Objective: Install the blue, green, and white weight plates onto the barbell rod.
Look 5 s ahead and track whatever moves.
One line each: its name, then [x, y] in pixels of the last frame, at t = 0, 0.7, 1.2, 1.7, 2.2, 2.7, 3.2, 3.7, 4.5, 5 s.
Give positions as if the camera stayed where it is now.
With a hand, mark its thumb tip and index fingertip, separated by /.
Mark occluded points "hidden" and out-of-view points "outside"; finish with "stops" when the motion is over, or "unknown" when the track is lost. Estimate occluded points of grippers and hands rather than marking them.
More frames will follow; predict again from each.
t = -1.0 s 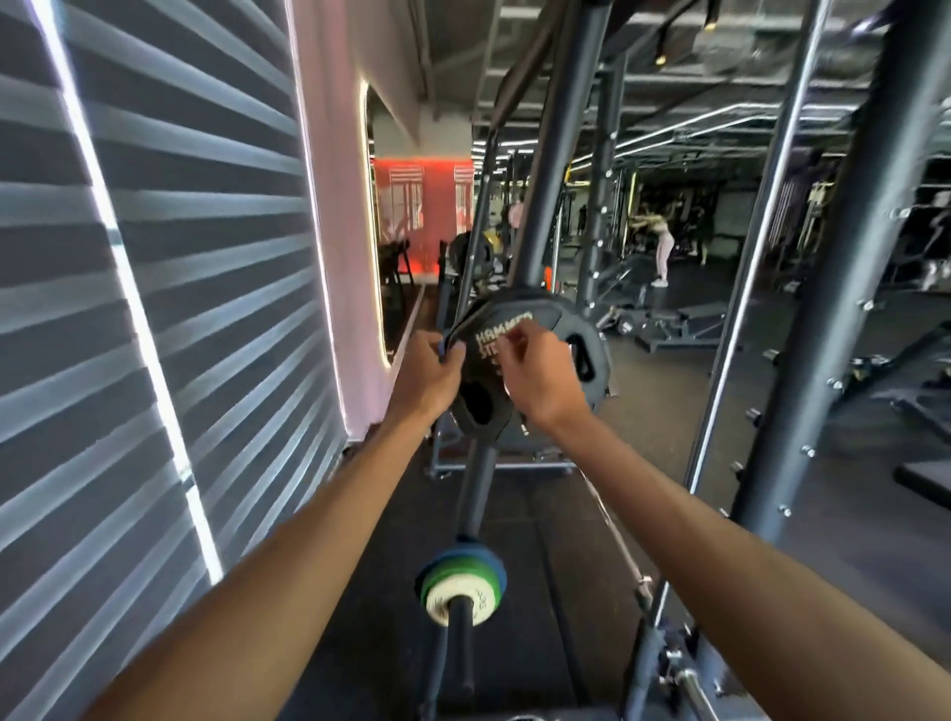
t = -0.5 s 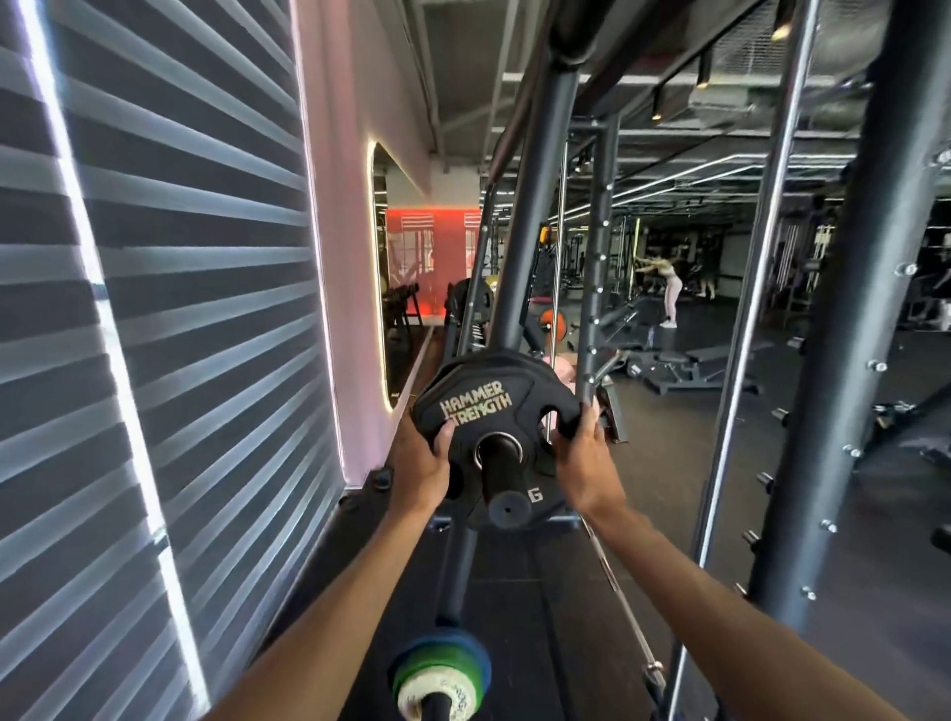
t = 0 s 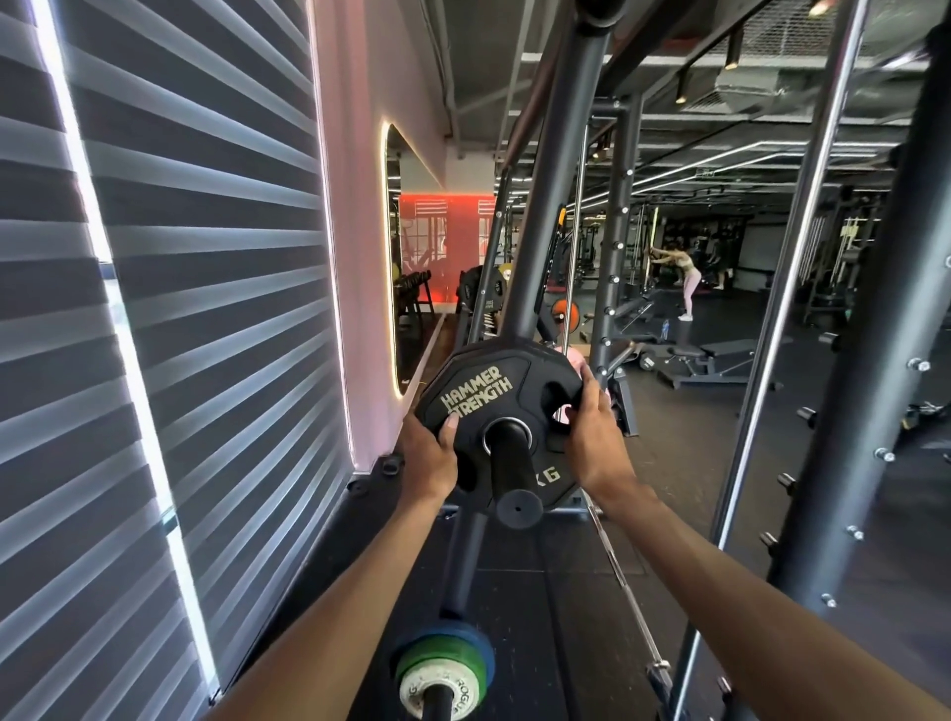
left hand: [454, 416]/[426, 405] [427, 525]/[419, 534] outside outside [237, 613]/[233, 625] [300, 492]/[298, 496] [330, 433]/[328, 437] [376, 393]/[373, 395] [442, 363]/[443, 367] [465, 363]/[467, 369]
right hand: [589, 430]/[591, 359] [580, 533]/[594, 521] outside outside [271, 617]/[276, 628] [318, 501]/[324, 511] [348, 442]/[350, 450] [387, 397]/[386, 401] [433, 369]/[430, 372] [453, 366]/[451, 375]

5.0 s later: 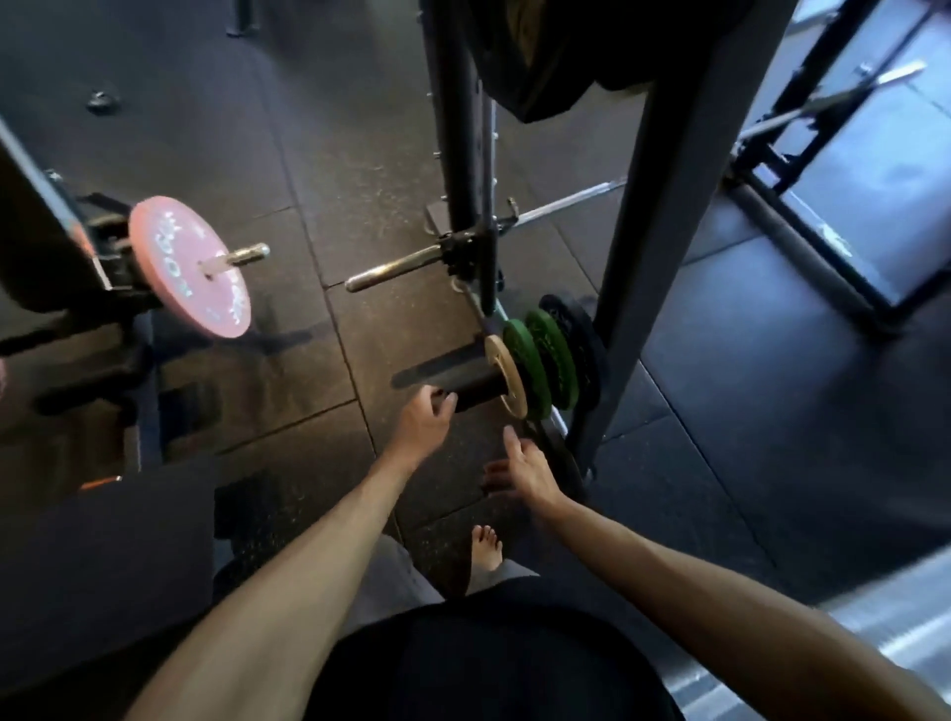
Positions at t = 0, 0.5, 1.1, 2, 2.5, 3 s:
small white weight plate: [505, 376] [508, 368] [531, 353] [488, 343] stops
small green weight plate: [528, 367] [528, 367] [547, 348] [494, 319] stops
small green weight plate: [554, 358] [554, 358] [561, 342] [503, 313] stops
black Hammer Strength 5 kg plate: [528, 45] [528, 45] [528, 45] [528, 45] outside outside
left hand: [453, 393]/[446, 396] [485, 352]/[480, 346] [516, 336]/[508, 351] [493, 183]/[504, 199] outside outside
right hand: [502, 424]/[502, 441] [514, 395]/[504, 406] [546, 373]/[523, 393] [528, 266]/[527, 286] outside outside

